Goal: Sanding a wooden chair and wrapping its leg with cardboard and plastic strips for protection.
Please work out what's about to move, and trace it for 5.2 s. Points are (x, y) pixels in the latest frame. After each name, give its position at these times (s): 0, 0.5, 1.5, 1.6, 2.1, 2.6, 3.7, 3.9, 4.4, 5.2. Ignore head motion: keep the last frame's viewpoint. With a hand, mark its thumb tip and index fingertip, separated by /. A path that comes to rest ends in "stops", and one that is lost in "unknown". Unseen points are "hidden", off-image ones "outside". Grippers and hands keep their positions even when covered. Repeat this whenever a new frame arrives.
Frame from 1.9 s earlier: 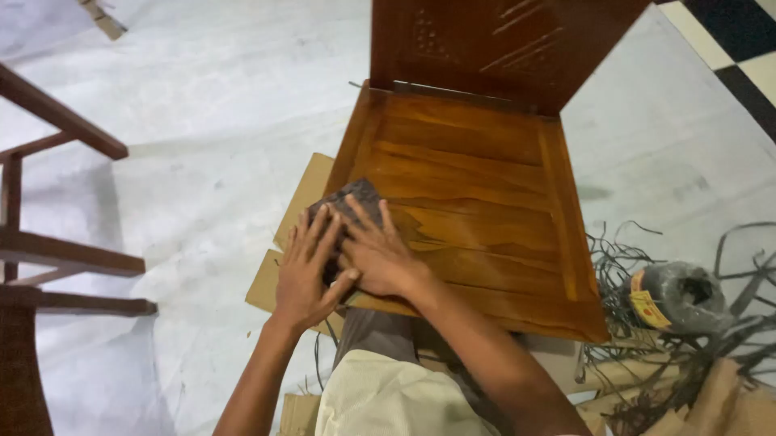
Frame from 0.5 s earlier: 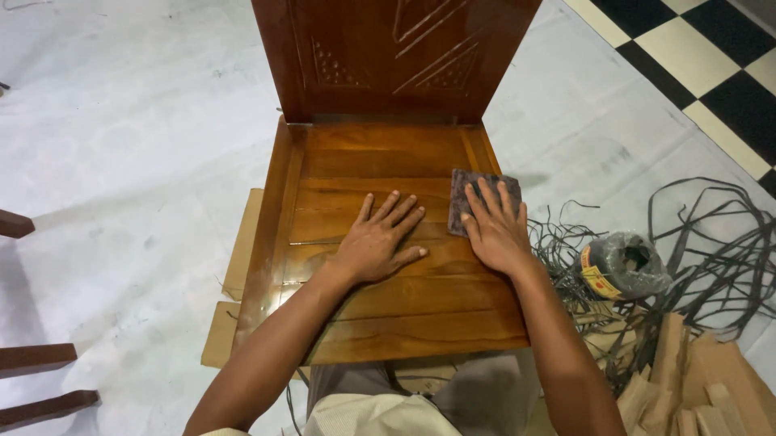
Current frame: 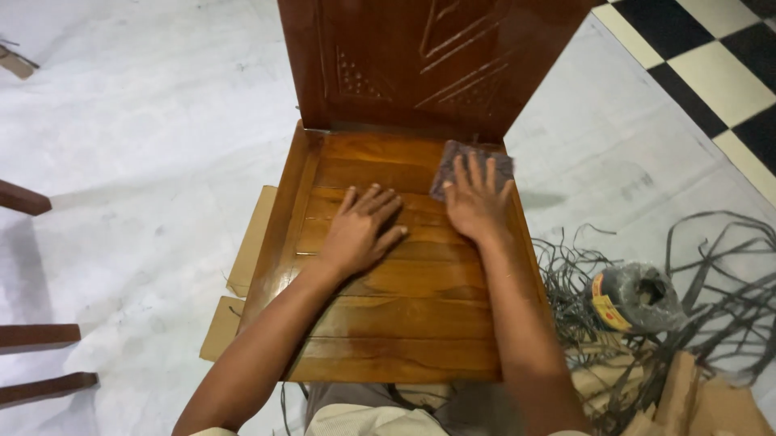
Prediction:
purple-grey sanding pad: (472, 173) (448, 172) (375, 196) (375, 198) (383, 168) (305, 172) (491, 227) (486, 254) (495, 220) (490, 176)
left hand: (404, 231)/(397, 198) (369, 219)/(357, 189) (347, 199)/(336, 183) (345, 201)/(335, 186) (299, 185)/(291, 176) (274, 179)/(264, 165) (389, 232)/(375, 190) (388, 233)/(374, 192) (390, 228)/(374, 188) (390, 226)/(376, 188)
right hand: (448, 183)/(460, 157) (424, 184)/(434, 157) (362, 223)/(352, 190) (362, 224)/(352, 192) (365, 190)/(364, 160) (296, 199)/(282, 168) (471, 248)/(472, 214) (469, 279)/(466, 242) (475, 240)/(477, 206) (469, 192)/(475, 162)

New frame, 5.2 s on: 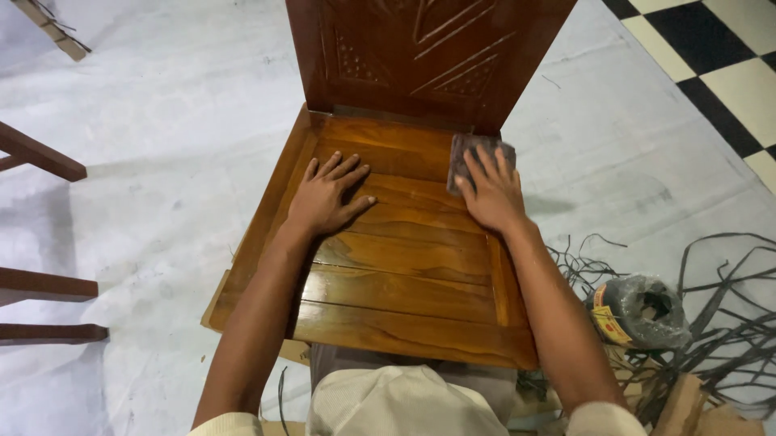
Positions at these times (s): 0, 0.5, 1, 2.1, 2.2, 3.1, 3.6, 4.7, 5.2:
purple-grey sanding pad: (481, 166) (475, 225) (442, 192) (466, 169) (476, 156) (457, 96) (434, 78) (316, 47) (323, 36)
left hand: (374, 202)/(365, 165) (373, 203)/(365, 167) (373, 204)/(364, 168) (430, 161)/(426, 139) (432, 157)/(428, 137) (430, 153)/(426, 137) (434, 152)/(410, 118) (426, 169)/(414, 128) (429, 157)/(405, 119)
right hand: (459, 180)/(468, 152) (458, 247)/(459, 211) (422, 211)/(423, 179) (480, 168)/(473, 158) (499, 150)/(494, 138) (451, 111)/(443, 87) (422, 97)/(419, 64) (320, 69)/(303, 49) (328, 56)/(307, 39)

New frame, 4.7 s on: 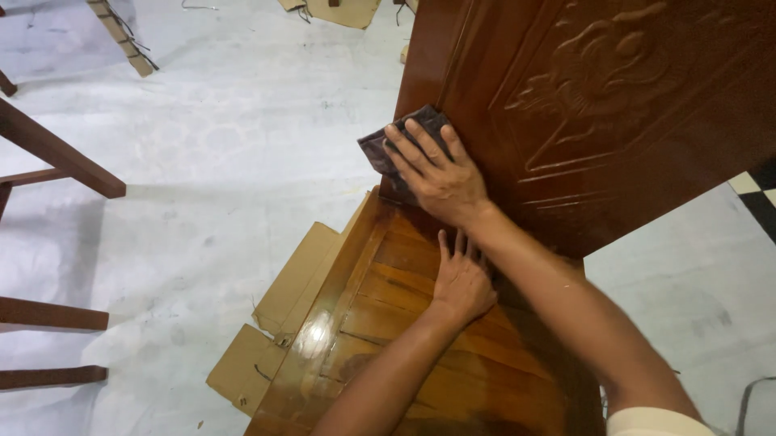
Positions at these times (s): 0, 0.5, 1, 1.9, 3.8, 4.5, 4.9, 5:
purple-grey sanding pad: (406, 148) (419, 142) (492, 151) (673, 141) outside (637, 44) (582, 158) (616, 147)
right hand: (405, 171)/(391, 148) (419, 163)/(401, 144) (487, 166)/(481, 143) (631, 160)/(659, 121) (428, 30)/outside (594, 79)/(634, 7) (560, 176)/(574, 138) (588, 160)/(614, 121)

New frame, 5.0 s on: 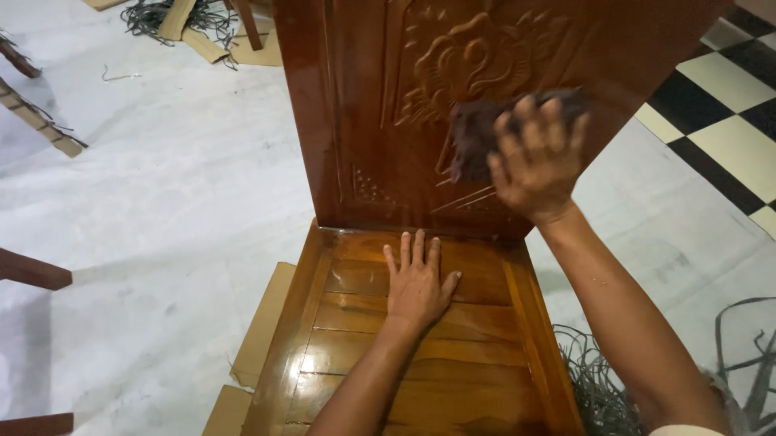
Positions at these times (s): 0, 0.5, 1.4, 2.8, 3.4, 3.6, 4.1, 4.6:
purple-grey sanding pad: (513, 134) (527, 134) (458, 40) (581, 138) (493, 297) (475, 335) outside (500, 357)
left hand: (457, 273)/(433, 237) (455, 272)/(431, 238) (458, 273)/(434, 236) (458, 271)/(433, 233) (453, 271)/(431, 237) (452, 275)/(433, 244) (457, 346)/(454, 312) (336, 357)/(324, 323)
right hand: (494, 151)/(504, 112) (503, 142)/(524, 102) (446, 42)/outside (562, 150)/(626, 124) (476, 313)/(488, 273) (456, 362)/(466, 308) outside/(500, 405) (477, 381)/(490, 328)

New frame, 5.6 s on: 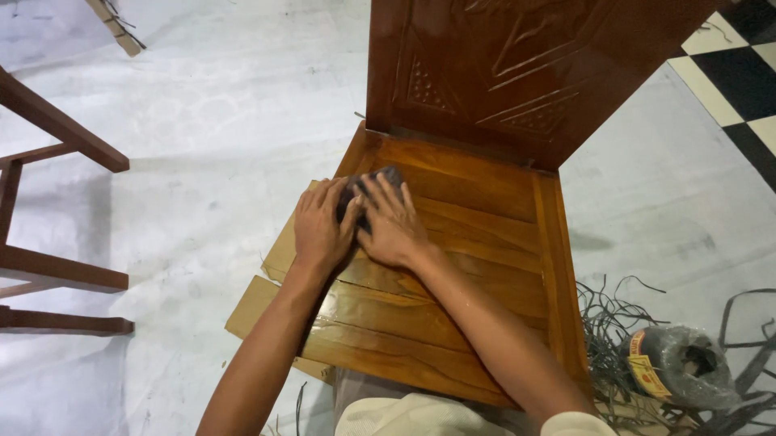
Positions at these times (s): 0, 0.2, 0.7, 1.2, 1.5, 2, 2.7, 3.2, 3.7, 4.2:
purple-grey sanding pad: (369, 200) (382, 213) (502, 184) (385, 184) (383, 219) (527, 301) (570, 374) (578, 374) (583, 358) (585, 360)
left hand: (357, 200)/(345, 180) (358, 202)/(348, 184) (367, 206)/(356, 190) (365, 203)/(351, 185) (374, 215)/(364, 190) (415, 268)/(412, 235) (518, 380)/(526, 331) (523, 389)/(533, 345) (528, 394)/(545, 348) (512, 403)/(542, 351)
right hand: (359, 228)/(363, 182) (375, 232)/(375, 194) (485, 192)/(496, 167) (371, 202)/(381, 167) (374, 245)/(378, 207) (502, 317)/(523, 278) (547, 382)/(574, 353) (566, 383)/(594, 357) (574, 364)/(608, 339) (573, 369)/(608, 346)

